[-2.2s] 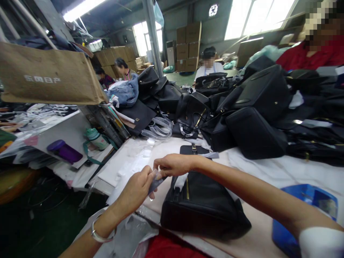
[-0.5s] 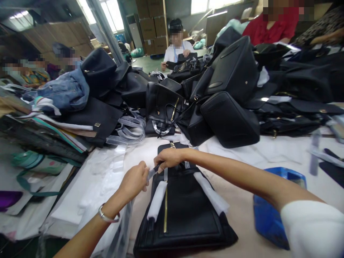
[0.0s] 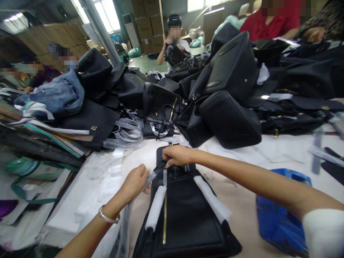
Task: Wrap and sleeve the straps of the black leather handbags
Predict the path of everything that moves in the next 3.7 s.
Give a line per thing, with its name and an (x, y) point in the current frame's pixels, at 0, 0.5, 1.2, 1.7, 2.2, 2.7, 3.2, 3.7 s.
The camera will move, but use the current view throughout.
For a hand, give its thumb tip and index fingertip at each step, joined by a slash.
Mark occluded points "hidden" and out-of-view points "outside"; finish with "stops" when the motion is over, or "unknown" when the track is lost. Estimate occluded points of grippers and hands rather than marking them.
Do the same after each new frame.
clear plastic strap sleeve: (150, 178) (156, 175) (160, 171) (160, 170) (162, 167) (164, 167) (167, 168) (168, 171)
left hand: (151, 169)/(149, 176) (157, 168)/(156, 175) (158, 166)/(157, 172) (158, 165)/(158, 171) (160, 165)/(159, 170) (162, 167)/(163, 172) (166, 169)/(166, 175) (167, 168)/(166, 174)
right hand: (167, 168)/(166, 160) (168, 171)/(167, 169) (165, 165)/(163, 165) (165, 165)/(164, 165) (160, 159)/(162, 164) (161, 163)/(165, 166) (168, 164)/(167, 165) (174, 172)/(172, 169)

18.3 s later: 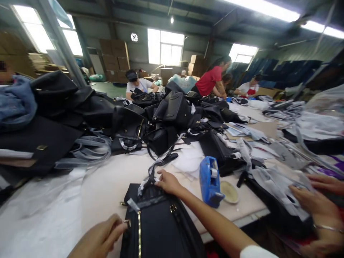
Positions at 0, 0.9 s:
black leather bag with gold clasp: (159, 226) (158, 218)
right hand: (156, 184)/(158, 173) (160, 191)/(160, 182)

